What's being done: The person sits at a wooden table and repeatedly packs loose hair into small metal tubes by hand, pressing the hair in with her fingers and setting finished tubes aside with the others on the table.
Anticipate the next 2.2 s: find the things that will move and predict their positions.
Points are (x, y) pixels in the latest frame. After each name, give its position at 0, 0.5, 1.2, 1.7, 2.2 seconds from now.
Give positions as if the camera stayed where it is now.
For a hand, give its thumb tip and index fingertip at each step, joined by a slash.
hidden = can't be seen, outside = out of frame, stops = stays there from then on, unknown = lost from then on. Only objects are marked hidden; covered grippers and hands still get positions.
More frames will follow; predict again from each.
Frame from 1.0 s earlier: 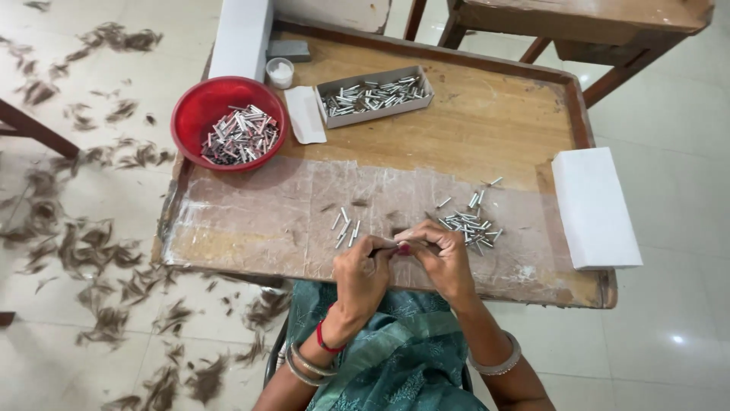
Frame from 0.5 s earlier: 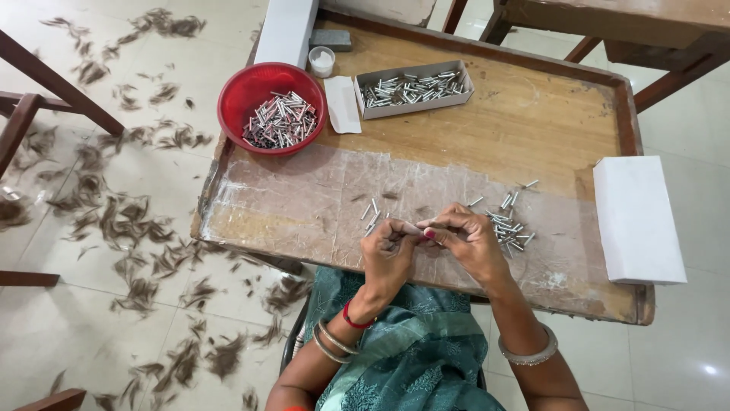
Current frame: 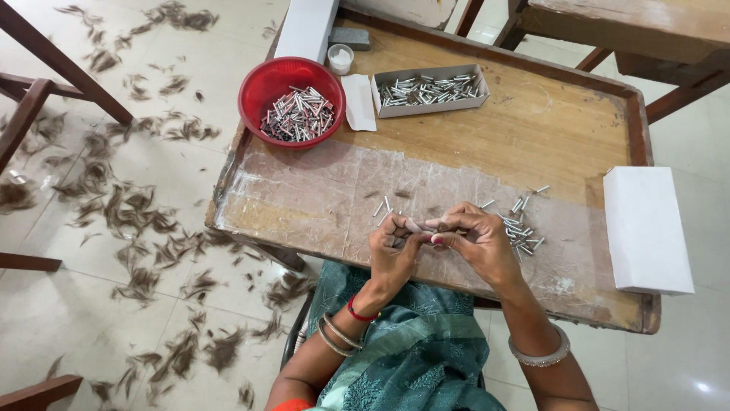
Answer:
small metal tube with hair: (428, 233) (424, 234) (431, 236) (434, 234) (445, 247)
left hand: (423, 232)/(415, 231) (421, 234)/(412, 234) (426, 236)/(415, 233) (420, 234)/(414, 232) (432, 244)/(428, 239)
right hand: (436, 240)/(430, 223) (453, 244)/(433, 232) (460, 244)/(437, 234) (447, 251)/(465, 211) (455, 259)/(452, 245)

